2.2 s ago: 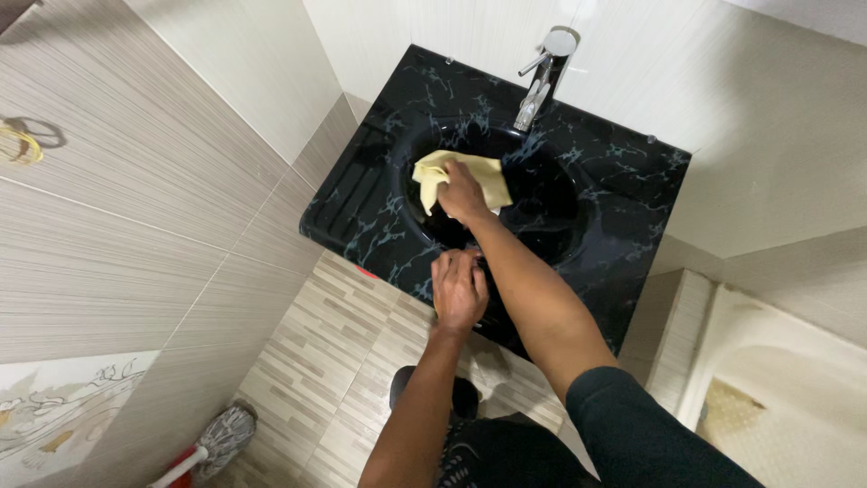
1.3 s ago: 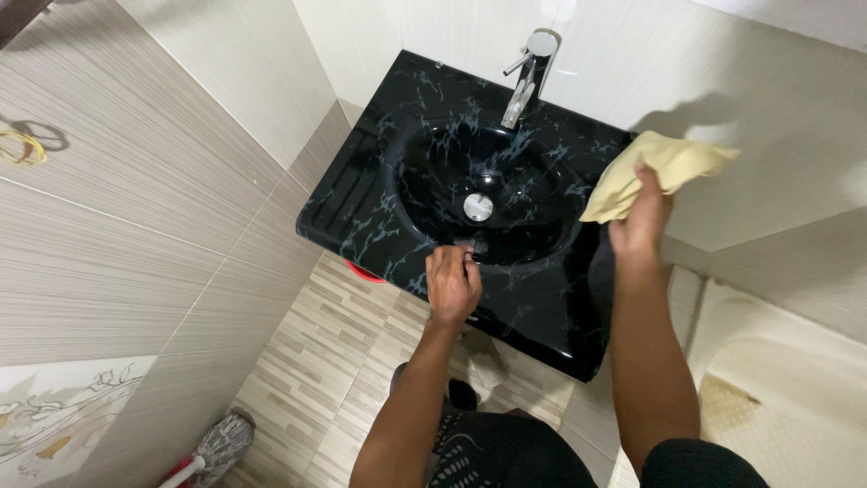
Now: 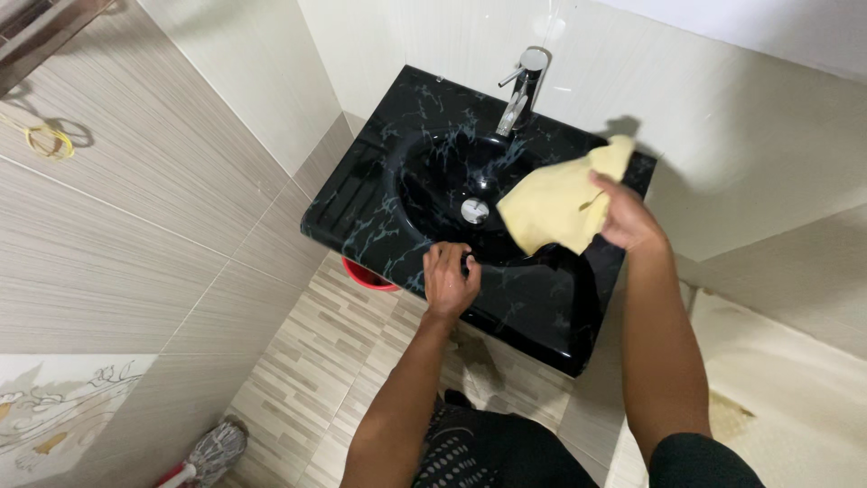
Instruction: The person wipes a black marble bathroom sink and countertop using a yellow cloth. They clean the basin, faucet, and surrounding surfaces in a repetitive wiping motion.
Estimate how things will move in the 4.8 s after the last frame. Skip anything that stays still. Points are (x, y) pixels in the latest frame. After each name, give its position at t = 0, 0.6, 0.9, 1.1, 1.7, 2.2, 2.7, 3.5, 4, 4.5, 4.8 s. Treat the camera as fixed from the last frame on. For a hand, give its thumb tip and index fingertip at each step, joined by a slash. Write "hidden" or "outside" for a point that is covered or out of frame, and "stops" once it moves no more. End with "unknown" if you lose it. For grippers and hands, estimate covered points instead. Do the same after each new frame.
yellow cloth: (561, 202) (520, 224) (520, 243) (570, 219) (498, 288) (521, 257) (346, 175) (445, 128) (497, 122) (498, 145) (463, 90)
left hand: (469, 259)/(468, 250) (474, 258)/(469, 242) (470, 258)/(465, 232) (483, 248)/(481, 231) (467, 280)/(462, 249) (441, 241)/(451, 231) (369, 204)/(363, 180) (422, 110)/(414, 99) (527, 119)/(494, 108) (485, 118)/(483, 116) (447, 66)/(450, 62)
right hand: (592, 175)/(579, 177) (517, 245)/(518, 227) (515, 265)/(518, 250) (591, 217)/(589, 204) (512, 312)/(493, 283) (546, 246)/(525, 242) (540, 243)/(553, 227) (538, 253)/(562, 235) stops

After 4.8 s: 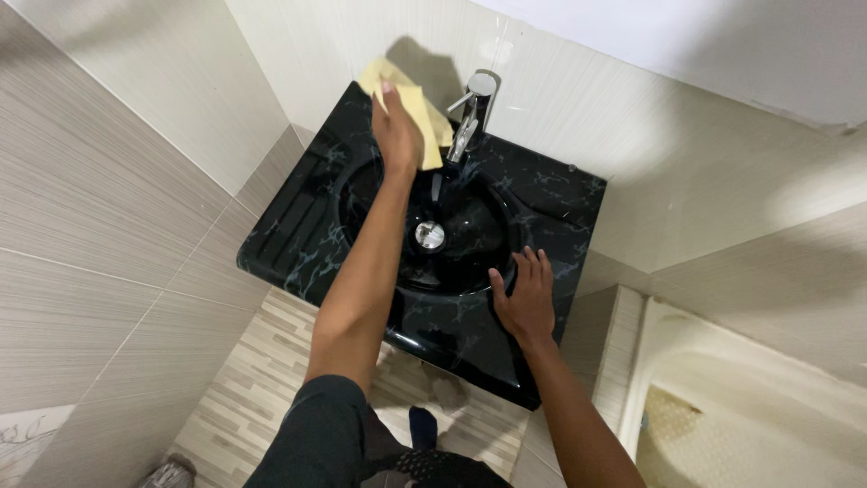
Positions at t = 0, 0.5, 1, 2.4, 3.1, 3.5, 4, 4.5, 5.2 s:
yellow cloth: (410, 111) (466, 76) (456, 102) (475, 185) (458, 158) (331, 64) (388, 106) (426, 131) (297, 83)
left hand: (391, 87)/(396, 80) (480, 106)/(493, 69) (451, 156)/(457, 117) (440, 156)/(468, 160) (424, 132)/(445, 135) (353, 82)/(335, 57) (421, 135)/(413, 112) (443, 182)/(450, 157) (312, 101)/(304, 80)

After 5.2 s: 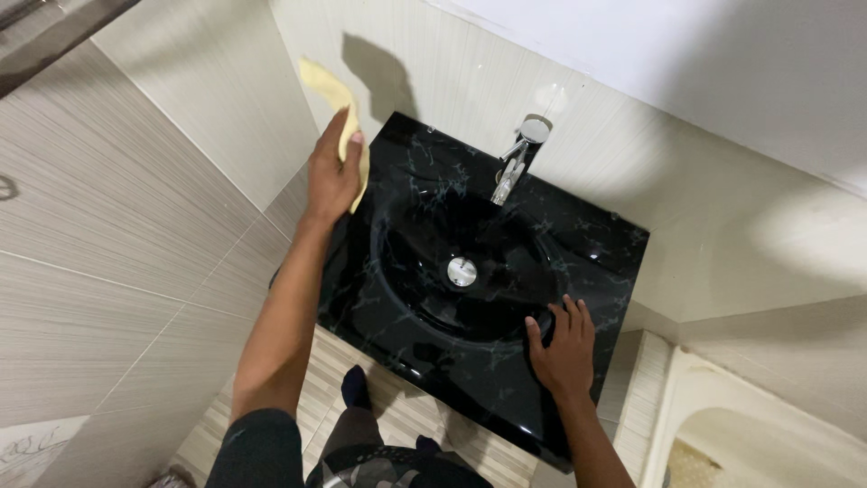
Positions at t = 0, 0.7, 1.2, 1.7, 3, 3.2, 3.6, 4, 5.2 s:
yellow cloth: (344, 119) (401, 155) (375, 234) (368, 210) (429, 324) (470, 295) (460, 286) (453, 314) (504, 257)
left hand: (358, 138)/(351, 115) (412, 198)/(416, 173) (384, 280)/(385, 260) (349, 213)/(351, 192) (442, 331)/(441, 313) (448, 277)/(453, 262) (478, 327)/(480, 302) (476, 348)/(479, 323) (438, 260)/(450, 253)
right hand: (530, 321)/(552, 304) (530, 321)/(553, 305) (530, 319)/(553, 302) (531, 317)/(554, 301) (537, 312)/(559, 297) (539, 312)/(560, 298) (538, 314)/(559, 299) (537, 312)/(558, 296) (550, 276)/(536, 255)

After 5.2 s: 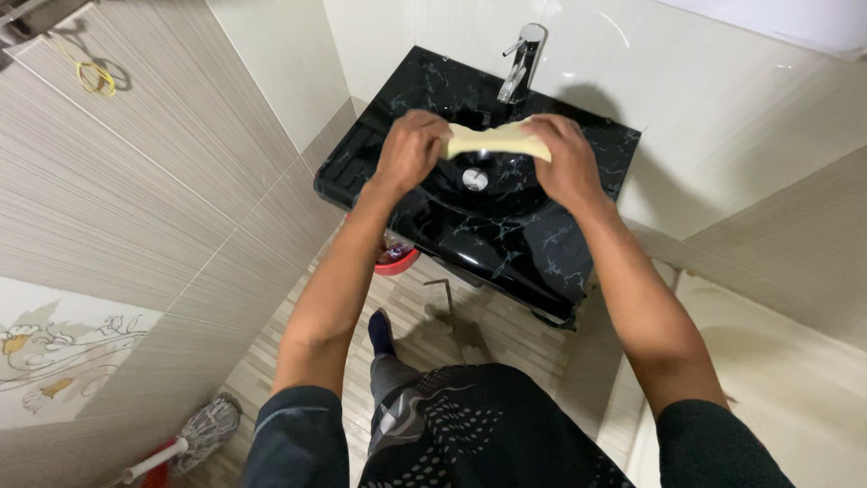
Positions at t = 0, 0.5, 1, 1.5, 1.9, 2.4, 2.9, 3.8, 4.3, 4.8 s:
yellow cloth: (493, 140) (503, 224) (502, 217) (510, 191) (540, 112) (513, 246) (527, 224) (514, 264) (512, 253) (507, 243)
left hand: (437, 145)/(447, 138) (465, 211)/(445, 191) (476, 195)/(476, 162) (485, 157)/(495, 112) (490, 107)/(485, 43) (457, 261)/(474, 254) (513, 200)/(513, 191) (475, 285)/(479, 280) (481, 233)/(464, 200) (506, 243)/(503, 214)
right hand: (535, 157)/(521, 136) (509, 262)/(502, 237) (515, 242)/(540, 204) (538, 179)/(534, 167) (581, 122)/(586, 102) (537, 300)/(531, 286) (551, 226)/(560, 217) (558, 297)/(563, 295) (558, 240)/(576, 219) (520, 241)/(530, 217)

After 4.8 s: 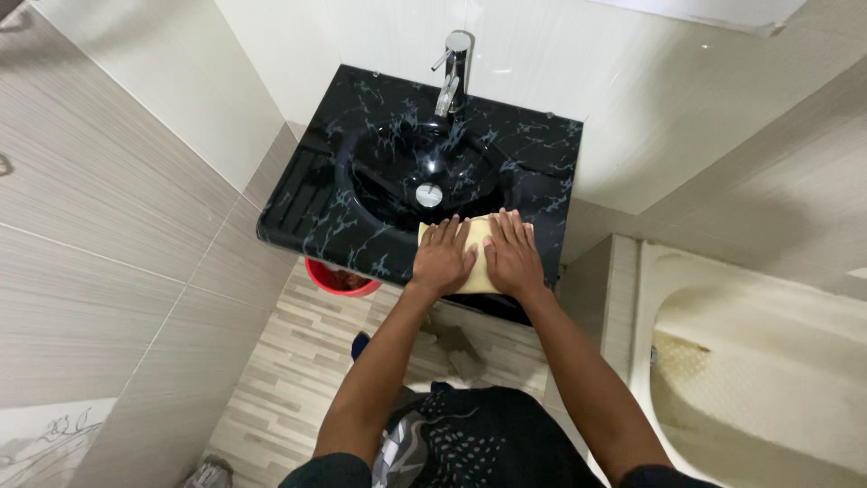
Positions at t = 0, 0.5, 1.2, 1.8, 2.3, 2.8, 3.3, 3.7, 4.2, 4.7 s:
yellow cloth: (475, 252) (475, 256) (526, 210) (533, 142) (538, 152) (543, 159) (530, 231) (523, 275) (514, 284) (518, 80)
left hand: (475, 253)/(466, 223) (440, 313)/(453, 266) (493, 162)/(493, 154) (481, 200)/(477, 179) (485, 227)/(471, 211) (478, 225)/(465, 214) (468, 219)/(460, 212) (464, 217)/(461, 216) (438, 213)/(431, 208) (433, 228)/(421, 215)
right hand: (488, 247)/(494, 222) (476, 308)/(489, 253) (547, 193)/(546, 186) (534, 186)/(538, 144) (512, 190)/(520, 152) (517, 180)/(516, 161) (504, 257)/(504, 234) (497, 313)/(496, 283) (550, 276)/(541, 286) (535, 93)/(543, 90)

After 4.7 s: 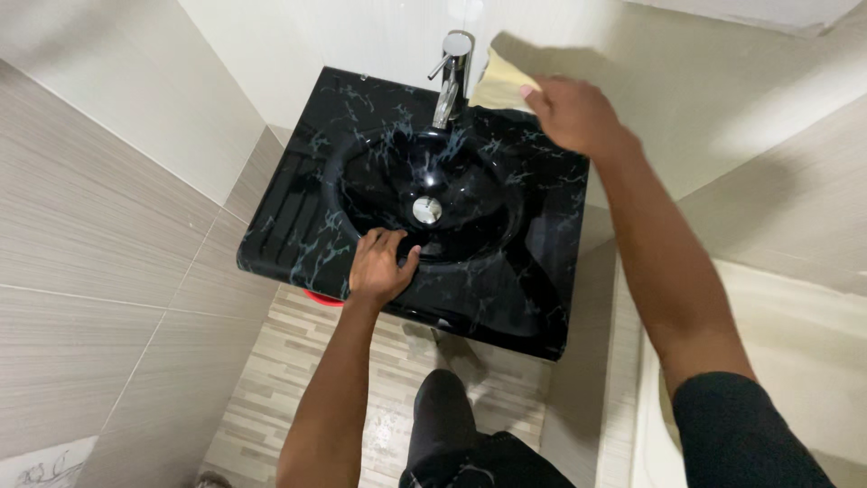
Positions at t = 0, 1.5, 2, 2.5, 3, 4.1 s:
yellow cloth: (507, 85) (476, 303) (518, 250) (511, 151) (509, 227) (437, 296)
left hand: (417, 249)/(404, 233) (407, 244)/(402, 235) (409, 243)/(404, 233) (408, 241)/(403, 231) (401, 240)/(398, 231) (393, 282)/(400, 270)
right hand: (525, 101)/(535, 95) (447, 337)/(447, 310) (530, 202)/(530, 210) (486, 184)/(487, 167) (468, 254)/(474, 240) (441, 260)/(442, 274)

